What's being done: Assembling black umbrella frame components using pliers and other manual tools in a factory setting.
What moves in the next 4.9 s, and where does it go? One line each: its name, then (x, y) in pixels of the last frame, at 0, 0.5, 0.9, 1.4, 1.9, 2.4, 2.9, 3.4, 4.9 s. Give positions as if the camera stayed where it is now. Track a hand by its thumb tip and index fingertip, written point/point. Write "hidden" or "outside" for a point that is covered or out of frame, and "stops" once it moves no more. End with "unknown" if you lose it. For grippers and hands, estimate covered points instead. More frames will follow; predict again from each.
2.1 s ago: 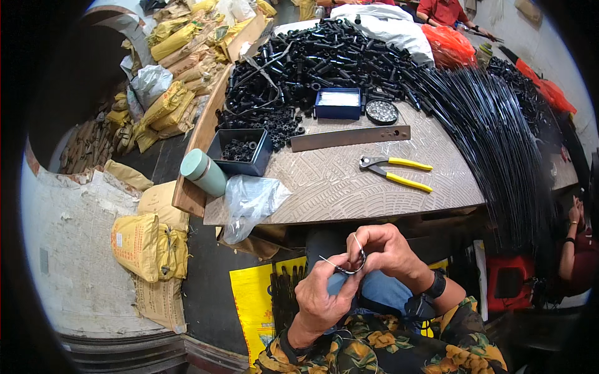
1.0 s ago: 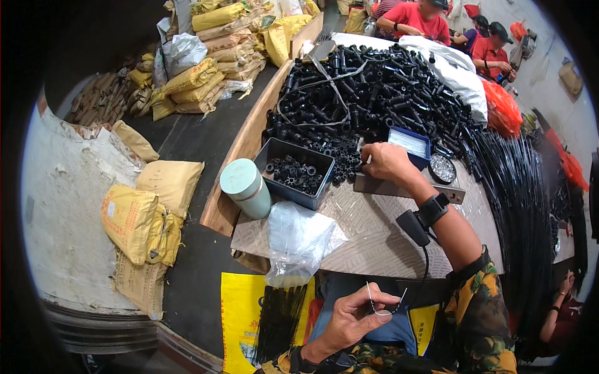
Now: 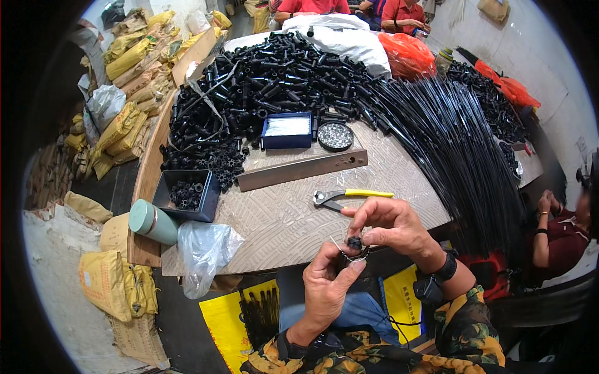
black plastic notched ring: (355, 242) (351, 238) (342, 242) (349, 252) (331, 260) (285, 308) (279, 339) (275, 328) (273, 347)
thin bent metal wire: (352, 259) (349, 255) (346, 253) (340, 256) (321, 265) (274, 313) (268, 339) (268, 329) (286, 343)
bundle of black umbrella ribs: (354, 256) (349, 252) (337, 255) (341, 260) (330, 270) (292, 315) (282, 342) (283, 331) (278, 350)
left hand: (361, 262)/(353, 252) (356, 258)/(346, 245) (349, 261)/(341, 248) (345, 267)/(338, 248) (332, 272)/(324, 257) (280, 317)/(274, 299) (274, 349)/(278, 329) (278, 335)/(270, 324) (288, 350)/(279, 336)
right hand: (364, 237)/(354, 232) (360, 237)/(355, 231) (347, 263)/(347, 238) (350, 261)/(354, 251) (340, 263)/(342, 245) (291, 322)/(300, 305) (296, 347)/(294, 329) (283, 330)/(278, 315) (292, 334)/(287, 332)

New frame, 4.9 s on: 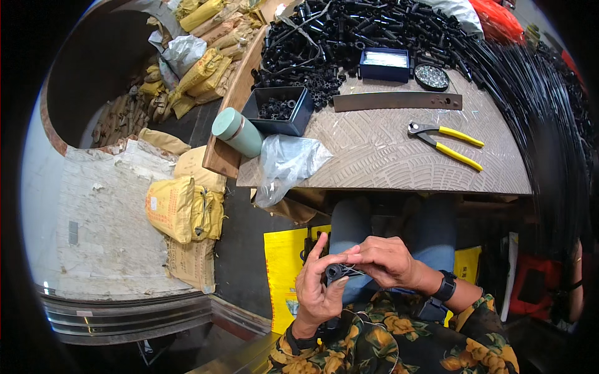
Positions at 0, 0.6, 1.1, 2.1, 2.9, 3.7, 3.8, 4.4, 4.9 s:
yellow-handled pliers: (438, 138) (438, 138) (445, 133) (411, 282) (422, 284) (399, 249) (398, 248) (438, 59) (435, 60)
black plastic notched ring: (333, 272) (330, 271) (342, 272) (361, 285) (367, 280) (347, 258) (350, 253) (360, 246) (352, 235)
thin bent metal wire: (348, 270) (344, 271) (354, 276) (373, 285) (379, 281) (361, 258) (363, 254) hidden hidden
bundle of black umbrella ribs: (337, 277) (333, 276) (346, 280) (364, 288) (371, 285) (353, 265) (356, 259) (362, 255) (356, 246)
left hand: (349, 276)/(344, 259) (332, 294)/(350, 258) (335, 287)/(364, 270) (373, 307)/(383, 264) (381, 307)/(394, 270) (354, 275)/(363, 236) (348, 266)/(367, 230) (357, 250)/(380, 230) (345, 236)/(372, 222)
right hand: (357, 265)/(353, 259) (428, 175)/(431, 163) (448, 142)/(459, 137) (428, 283)/(415, 288) (443, 310)/(420, 282) (416, 253)/(407, 239) (402, 252)/(404, 240) (440, 74)/(446, 76) (441, 78)/(444, 74)

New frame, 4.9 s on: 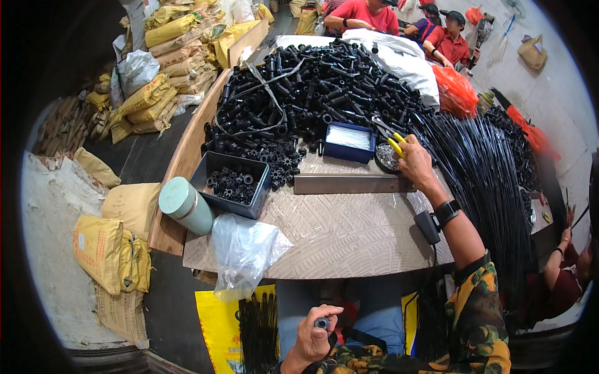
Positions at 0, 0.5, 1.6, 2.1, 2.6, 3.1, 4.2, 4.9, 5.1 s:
yellow-handled pliers: (393, 139) (387, 297) (380, 328) (370, 314) (364, 331) (358, 327) (383, 331) (388, 223) (388, 223)
black plastic notched ring: (321, 324) (343, 336) (345, 359) (329, 351) (310, 350) (303, 350) (321, 347) (216, 320) hidden
bundle of black umbrella ribs: (327, 333) (352, 341) (354, 364) (342, 360) (320, 362) (312, 360) (326, 361) (224, 341) (242, 325)
left hand: (319, 329)/(336, 307) (341, 345)/(354, 320) (347, 371)/(351, 339) (332, 366)/(338, 335) (308, 365)/(323, 331) (304, 362)/(321, 325) (317, 363)/(334, 327) (218, 323)/(213, 314) (249, 312)/(232, 299)
right hand: (395, 157)/(399, 152) (358, 341)/(359, 331) (354, 356)/(356, 351) (339, 355)/(341, 346) (381, 330)/(370, 322) (382, 322)/(373, 306) (397, 341)/(385, 332) (390, 201)/(392, 197) (375, 175)/(371, 173)

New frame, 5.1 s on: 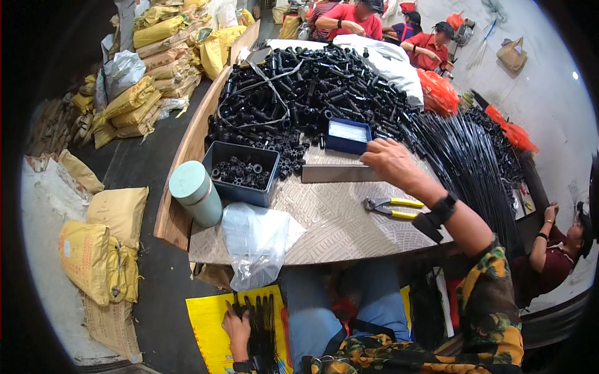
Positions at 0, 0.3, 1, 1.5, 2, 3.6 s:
left hand: (248, 314)/(229, 302) (307, 325)/(292, 307) (320, 329)/(301, 309) (319, 330)/(305, 309) (321, 329)/(318, 313) (329, 327)/(326, 315)
right hand: (372, 165)/(368, 163) (348, 155)/(348, 155) (380, 140)/(381, 138) (443, 163)/(445, 164) (441, 195)/(447, 194) (466, 110)/(463, 112)

